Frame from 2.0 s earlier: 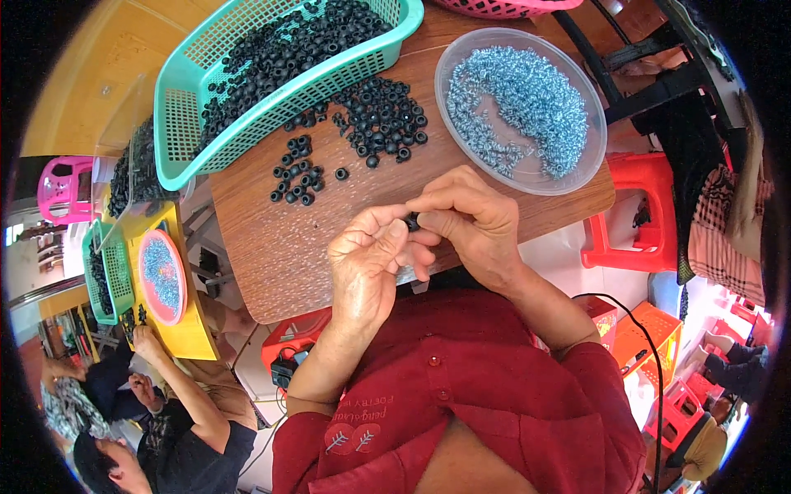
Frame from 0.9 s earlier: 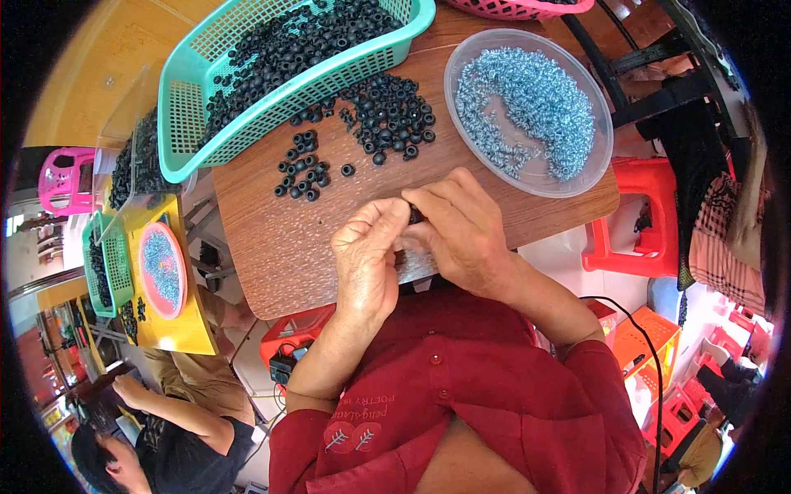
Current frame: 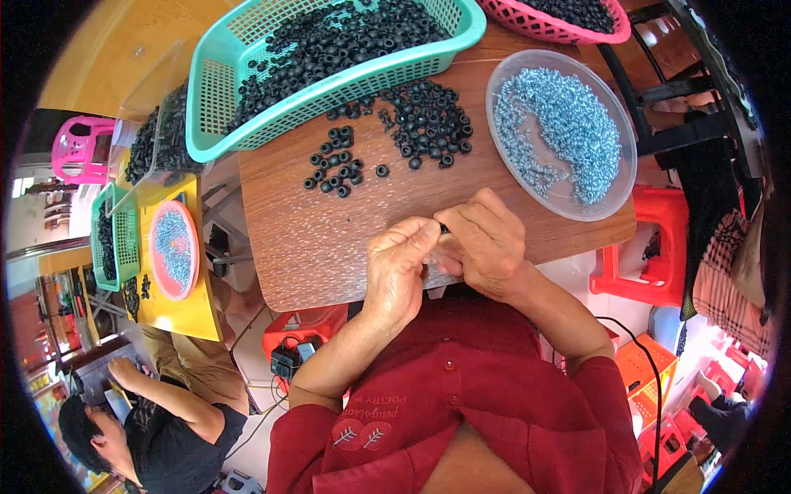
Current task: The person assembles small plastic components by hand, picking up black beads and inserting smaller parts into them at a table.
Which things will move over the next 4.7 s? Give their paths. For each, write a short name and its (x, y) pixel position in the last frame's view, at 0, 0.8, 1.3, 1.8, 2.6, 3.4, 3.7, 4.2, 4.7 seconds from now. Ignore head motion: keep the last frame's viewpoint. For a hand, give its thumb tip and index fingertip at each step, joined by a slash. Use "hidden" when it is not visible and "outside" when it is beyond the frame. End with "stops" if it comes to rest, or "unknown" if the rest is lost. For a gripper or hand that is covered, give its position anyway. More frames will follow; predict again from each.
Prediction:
black round bead: (382, 170) (408, 186) (427, 198) (435, 204) (456, 218) (472, 218) (466, 217) (444, 213) (406, 215)
small blue spring: hidden hidden hidden hidden hidden (508, 204) (477, 215) hidden hidden
left hand: (431, 227)/(447, 233) (375, 181)/(376, 172) (422, 206)/(426, 191) (423, 208)/(417, 191) (451, 224)/(449, 209) (465, 225)/(468, 207) (461, 227)/(460, 206) (439, 222)/(440, 205) (405, 220)/(407, 208)
right hand: (442, 243)/(444, 218) outside (475, 195)/(478, 171) (448, 215)/(454, 205) (577, 185)/(569, 176) (524, 209)/(533, 204) (489, 223)/(500, 218) (462, 247)/(456, 226) (443, 179)/(435, 153)

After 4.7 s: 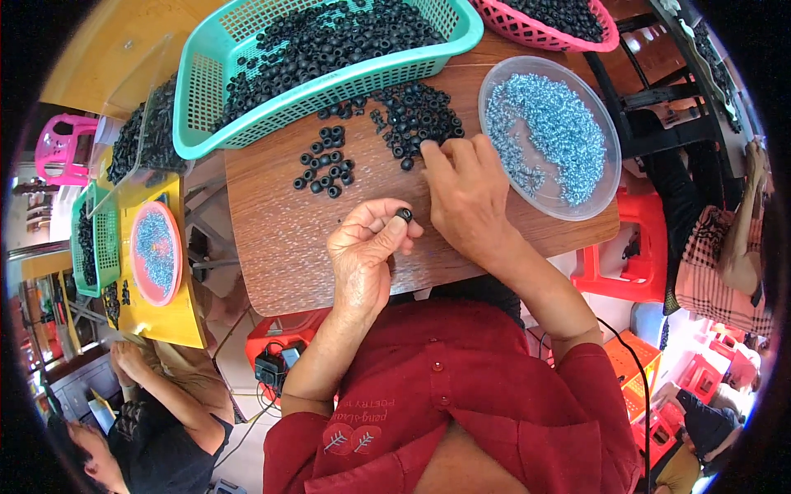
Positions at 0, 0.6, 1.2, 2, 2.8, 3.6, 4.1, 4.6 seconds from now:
black round bead: (403, 215) (387, 208) (379, 209) (377, 197) (375, 196) (409, 209) (420, 213) (426, 216)
left hand: (401, 219)/(402, 208) (383, 211)/(387, 202) (375, 212)/(379, 203) (372, 199)/(378, 192) (370, 199)/(375, 190) (406, 219)/(404, 199) (416, 223)/(414, 204) (420, 224)/(423, 206)
right hand: (437, 180)/(431, 154) (441, 177)/(438, 157) (416, 179)/(413, 160) (409, 161)/(400, 147) (412, 178)/(404, 157) (425, 217)/(419, 198) (438, 218)/(433, 204) (443, 221)/(436, 203)

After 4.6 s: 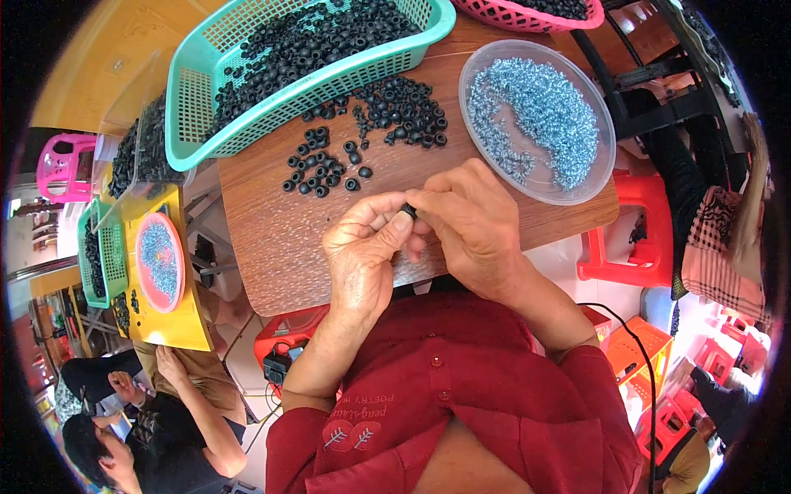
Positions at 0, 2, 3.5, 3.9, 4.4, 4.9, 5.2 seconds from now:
black round bead: (365, 172) (365, 172) hidden (393, 181) (399, 198) (388, 204) (387, 210)
left hand: (403, 218)/(406, 200) (400, 213)/(410, 212) (367, 185)/(366, 168) (403, 201)/(388, 181) (393, 201)/(393, 181) (385, 208)/(388, 188) (382, 214)/(386, 201)
right hand: (425, 214)/(414, 196) (411, 226)/(414, 202) outside (457, 151)/(453, 129) (420, 206)/(411, 190) (410, 209)/(392, 195) (440, 203)/(435, 188)

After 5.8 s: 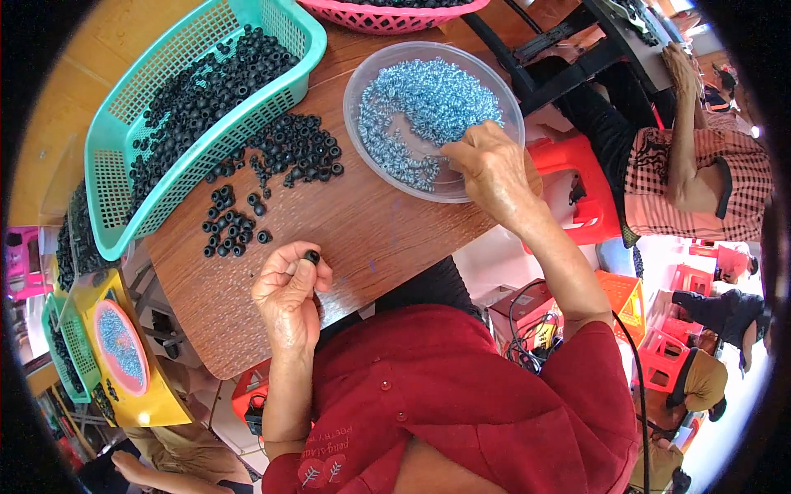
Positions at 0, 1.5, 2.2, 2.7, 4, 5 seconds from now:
black round bead: (311, 257) (311, 260) (292, 257) (289, 259) (290, 255) (309, 252)
left hand: (308, 260)/(309, 249) (314, 265)/(313, 244) (288, 263)/(294, 245) (285, 264)/(292, 248) (289, 260)/(294, 242) (307, 256)/(312, 240)
right hand: (464, 167)/(448, 156) (333, 262)/(330, 253) (304, 245)/(308, 241) (283, 203)/(280, 199) (311, 250)/(303, 241) (332, 251)/(320, 244)

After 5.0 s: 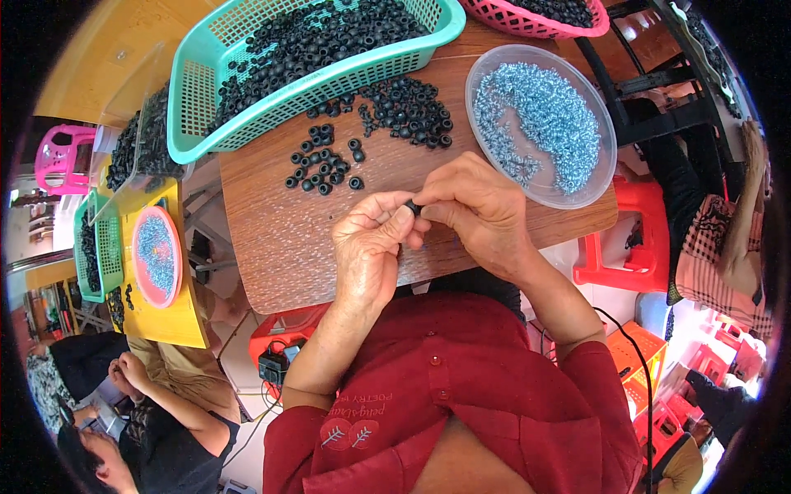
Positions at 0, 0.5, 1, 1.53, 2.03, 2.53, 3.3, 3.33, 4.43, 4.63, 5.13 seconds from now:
left hand: (404, 211)/(411, 198) (404, 212)/(411, 202) (412, 204)/(419, 196) (409, 208)/(415, 206) (404, 192)/(412, 195) (406, 203)/(422, 214) (399, 210)/(414, 209) (400, 208)/(415, 210) (405, 143)/(415, 114) (419, 137)/(430, 112) (413, 145)/(410, 136)
right hand: (432, 213)/(425, 201) (425, 213)/(420, 204) (429, 212)/(428, 197) (430, 218)/(429, 202) (420, 216)/(418, 184) (417, 219)/(418, 190) (415, 217)/(410, 189) (416, 216)/(411, 188) (519, 87)/(520, 65) (515, 121)/(515, 105) (499, 176)/(500, 160)

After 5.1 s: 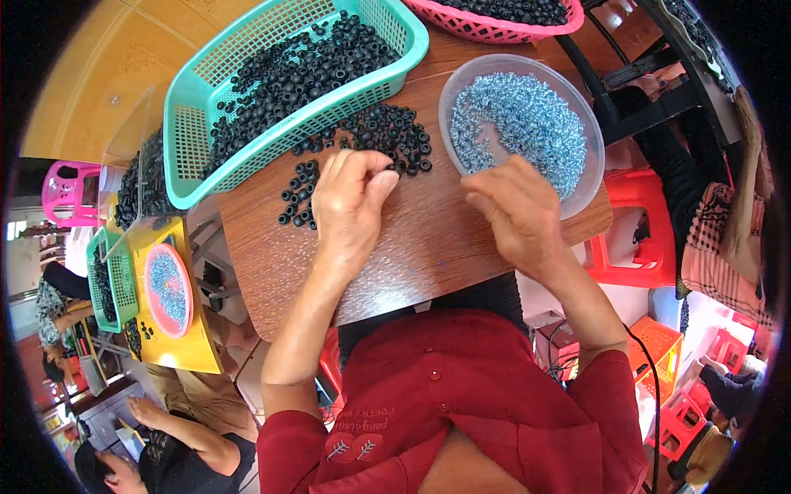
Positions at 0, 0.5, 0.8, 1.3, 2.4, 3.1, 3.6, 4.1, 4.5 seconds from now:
black round bead: (391, 168) (399, 219) (392, 224) (382, 227) (375, 232) (372, 239) (379, 239) stops
left hand: (390, 175)/(385, 167) (387, 218)/(395, 203) (385, 228)/(390, 210) (366, 227)/(378, 213) (370, 235)/(376, 219) (369, 242)/(374, 234) (376, 243)/(381, 234) stops
right hand: (476, 197)/(473, 182) (414, 226)/(409, 213) (407, 228)/(407, 228) (399, 235)/(390, 221) (396, 241)/(379, 223) (527, 197)/(521, 183) (528, 186)/(528, 178) (530, 182)/(532, 180) (531, 181)/(536, 179)

